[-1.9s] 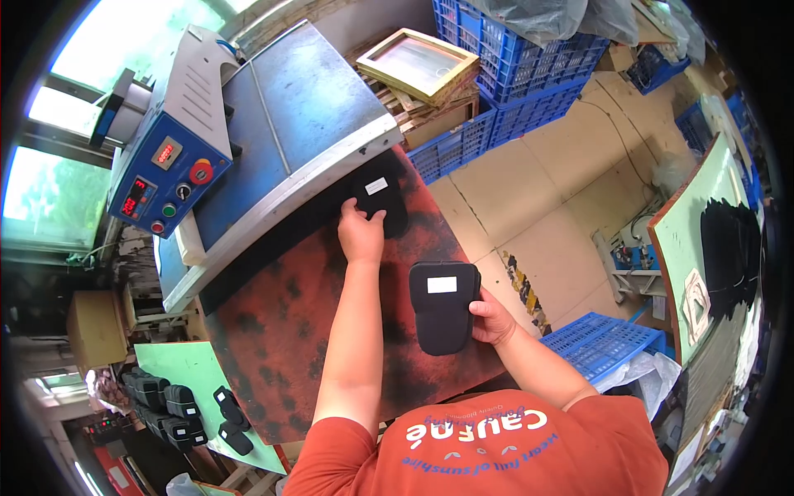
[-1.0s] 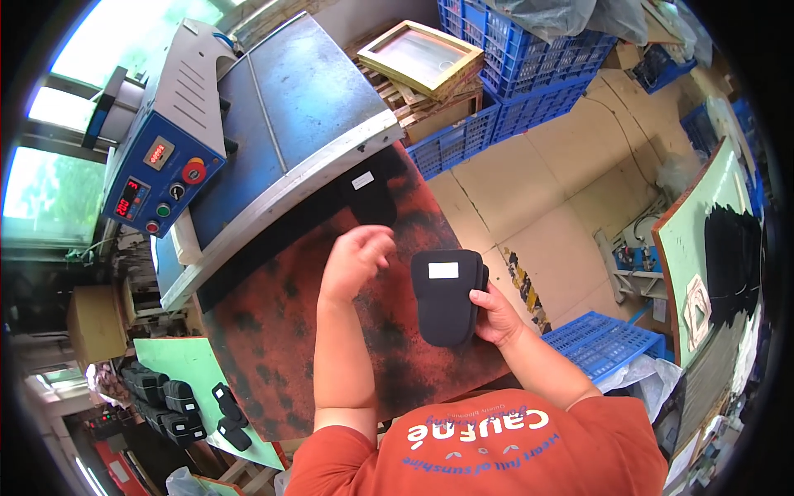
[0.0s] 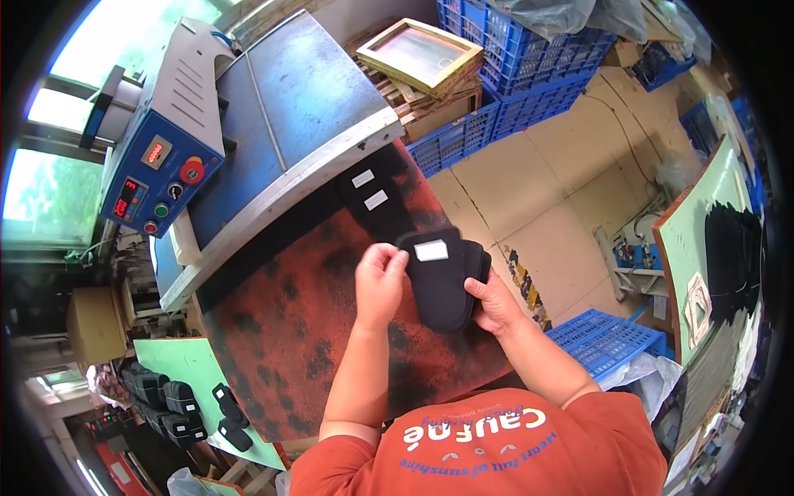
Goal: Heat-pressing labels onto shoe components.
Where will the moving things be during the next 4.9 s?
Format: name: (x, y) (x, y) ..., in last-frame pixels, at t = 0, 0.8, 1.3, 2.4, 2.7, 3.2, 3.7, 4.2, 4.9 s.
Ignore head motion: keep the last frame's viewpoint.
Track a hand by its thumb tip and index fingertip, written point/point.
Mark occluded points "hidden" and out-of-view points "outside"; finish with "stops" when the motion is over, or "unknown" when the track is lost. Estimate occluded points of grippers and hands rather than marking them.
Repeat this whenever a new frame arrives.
stack of black labelled shoe pieces: (457, 283) (480, 300) (476, 310) (495, 335) (499, 336) (528, 321) (421, 307) (384, 287) (383, 290)
black labelled shoe piece: hidden hidden hidden hidden hidden hidden (394, 311) (308, 219) (308, 219)
left hand: (401, 253)/(397, 255) (375, 249)/(371, 248) (417, 291)/(411, 295) (431, 323)/(426, 320) (426, 328)/(419, 319) (427, 347)/(420, 346) (375, 306)/(368, 308) (341, 260)/(336, 258) (331, 258)/(327, 259)
right hand: (467, 281)/(457, 254) (501, 297)/(480, 274) (486, 310)/(471, 284) (511, 325)/(495, 308) (520, 329)/(508, 309) (556, 312)/(532, 300) (432, 300)/(424, 284) (399, 269)/(389, 261) (398, 270)/(391, 261)

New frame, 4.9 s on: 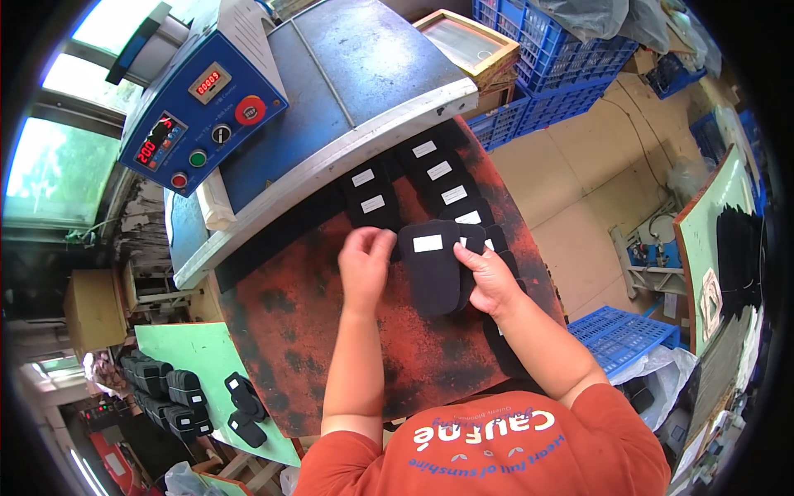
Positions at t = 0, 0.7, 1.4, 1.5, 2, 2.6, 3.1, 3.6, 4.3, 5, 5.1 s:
stack of black labelled shoe pieces: (438, 265) (456, 264) (462, 296) (447, 309) (438, 329) (468, 315) hidden hidden hidden hidden hidden
loose stack of black shoe pieces: (244, 396) (244, 396) (244, 396) (244, 396) (244, 396) (244, 396) (244, 396) (244, 396) (265, 384) (294, 377) (313, 374)
black labelled shoe piece: hidden (390, 257) (380, 236) (380, 236) (380, 236) (380, 236) (380, 236) hidden hidden hidden hidden
left hand: (378, 233)/(372, 234) (360, 243)/(358, 248) (383, 268)/(367, 258) (413, 290)/(402, 280) (420, 314)/(412, 310) (388, 293)/(378, 290) (400, 308)/(390, 300) (272, 357)/(258, 358) (257, 386)/(252, 386) (289, 383)/(245, 357) (297, 372)/(258, 354)
right hand: (456, 244)/(446, 236) (466, 255)/(461, 242) (490, 260)/(457, 264) (478, 268)/(444, 276) (466, 301)/(432, 289) (465, 303)/(464, 278) (448, 321)/(458, 287) (445, 336)/(447, 305) (307, 412)/(300, 403) (299, 391)/(286, 360) (319, 386)/(305, 355)

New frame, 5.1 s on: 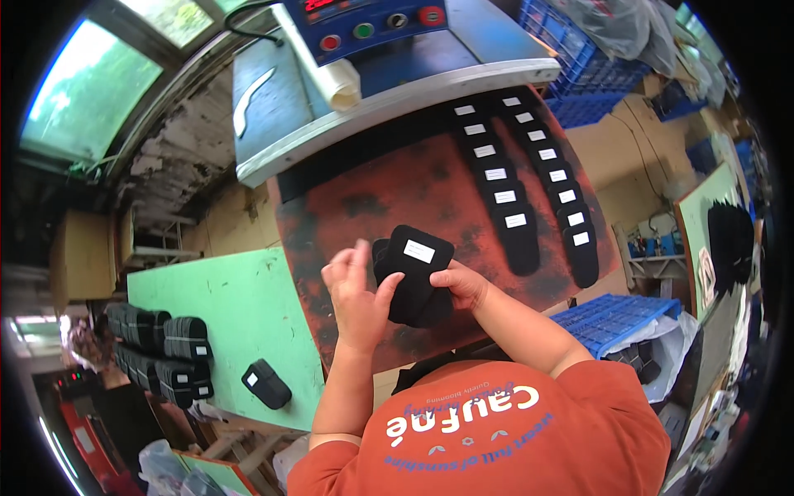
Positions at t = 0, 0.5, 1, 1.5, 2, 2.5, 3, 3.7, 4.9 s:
loose stack of black shoe pieces: (413, 275) (480, 253) (498, 259) (547, 285) (555, 297) (585, 289) (537, 246) (501, 220) (519, 236)
black labelled shoe piece: hidden (415, 163) (410, 139) stops
left hand: (392, 274)/(352, 248) (395, 164)/(388, 164) (450, 200)/(444, 198) (507, 261)/(504, 258) (508, 269)/(501, 262) (498, 281)/(492, 281) (417, 183)/(416, 190) (411, 176)/(404, 177) (430, 228)/(424, 225)
right hand: (431, 280)/(400, 259) (506, 259)/(475, 236) (514, 263)/(503, 241) (564, 287)/(554, 267) (576, 298)/(561, 280) (605, 289)/(588, 273) (564, 232)/(536, 220) (529, 200)/(497, 195) (533, 216)/(507, 215)

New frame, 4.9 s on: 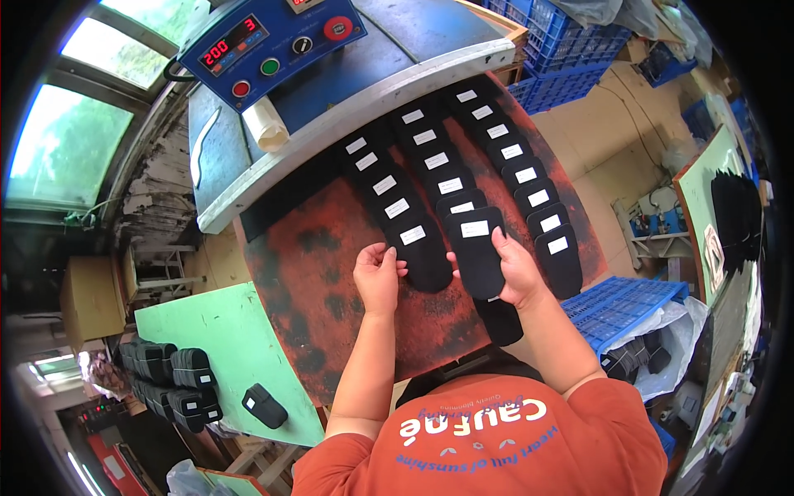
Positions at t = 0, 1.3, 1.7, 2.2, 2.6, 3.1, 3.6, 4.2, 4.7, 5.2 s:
small stack of black shoe pieces: (264, 405) (264, 401) (255, 382) (391, 336) (517, 314) (501, 324) (512, 314) (465, 343) (466, 339) (485, 337)
black labelled shoe piece: hidden hidden hidden hidden hidden (475, 333) (459, 329) hidden hidden (443, 324)
left hand: (390, 248)/(385, 245) (283, 394)/(272, 396) (278, 384)/(270, 367) (374, 321)/(365, 318) (406, 298)/(405, 301) (437, 326)/(434, 320) (412, 301)/(397, 293) (391, 242)/(376, 238) (401, 264)/(391, 261) (408, 285)/(397, 282)
right hand: (496, 227)/(467, 228) (391, 321)/(376, 300) (319, 374)/(309, 341) (413, 332)/(394, 291) (542, 314)/(512, 285) (507, 322)/(493, 293) (531, 306)/(512, 283) (462, 340)/(456, 309) (466, 342)/(463, 307) (494, 331)/(487, 302)

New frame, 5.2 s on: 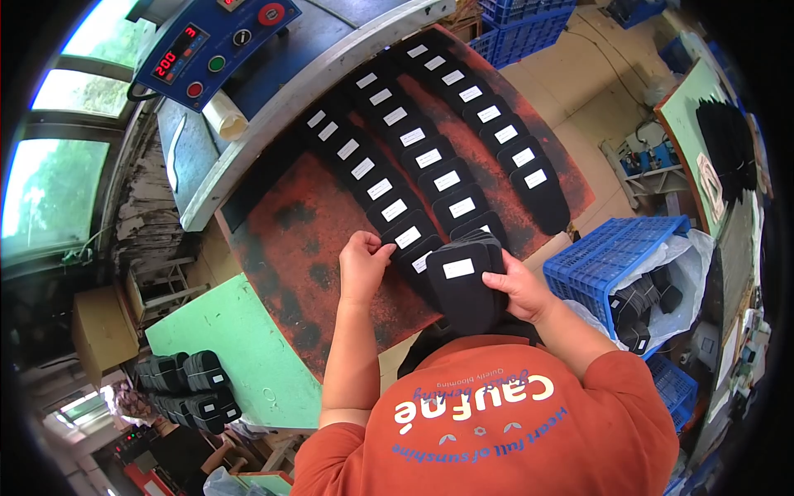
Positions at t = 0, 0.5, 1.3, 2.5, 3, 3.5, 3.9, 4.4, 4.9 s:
small stack of black shoe pieces: (468, 283) (476, 276) (455, 256) (372, 211) (383, 212) (377, 232) (403, 231) (408, 241) (417, 243)
left hand: (389, 246)/(378, 246) (404, 249)/(397, 245) (378, 203)/(376, 203) (290, 192)/(282, 192) (310, 208)/(302, 205) (328, 231)/(325, 232) (322, 229)/(314, 227) (345, 248)/(335, 246) (374, 269)/(370, 263)
right hand: (480, 277)/(470, 250) (503, 272)/(479, 243) (475, 244)/(465, 224) (389, 197)/(376, 182) (406, 185)/(380, 181) (382, 216)/(375, 203) (416, 209)/(405, 196) (425, 208)/(398, 213) (423, 229)/(408, 222)

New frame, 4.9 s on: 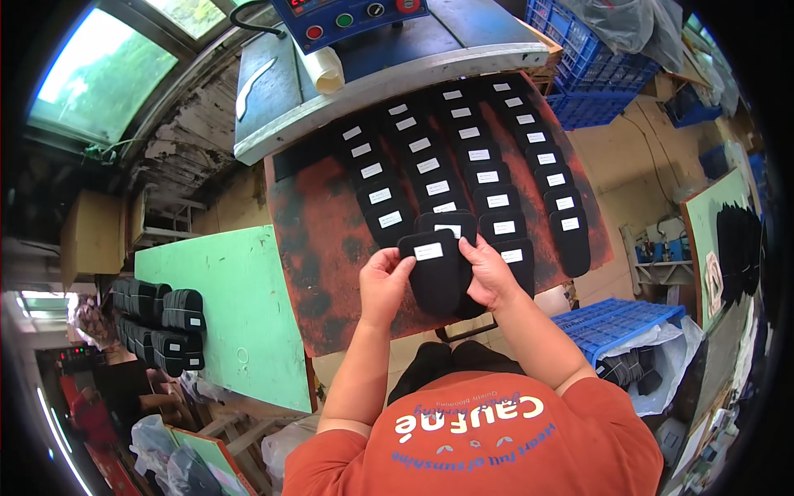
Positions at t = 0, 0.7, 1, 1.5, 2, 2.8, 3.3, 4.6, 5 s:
small stack of black shoe pieces: (454, 248) (470, 265) (443, 297) hidden hidden hidden hidden hidden hidden
thick bundle of black shoe pieces: (177, 351) (177, 351) (177, 351) (177, 351) (167, 353) (238, 330) (272, 290) (343, 268) (383, 235)
left hand: (407, 259)/(404, 253) (391, 277)/(386, 272) (417, 291)/(407, 278) (402, 303)/(389, 287) (189, 341)/(170, 341) (248, 350)/(230, 345) (277, 361)/(273, 363) (326, 271)/(309, 261) (300, 175)/(297, 176)
right hand: (465, 236)/(451, 227) (488, 245)/(473, 236) (458, 284)/(443, 276) (462, 299)/(464, 274) (344, 307)/(338, 293) (235, 333)/(238, 287) (269, 277)/(275, 270) (363, 272)/(362, 237) (400, 235)/(390, 208)

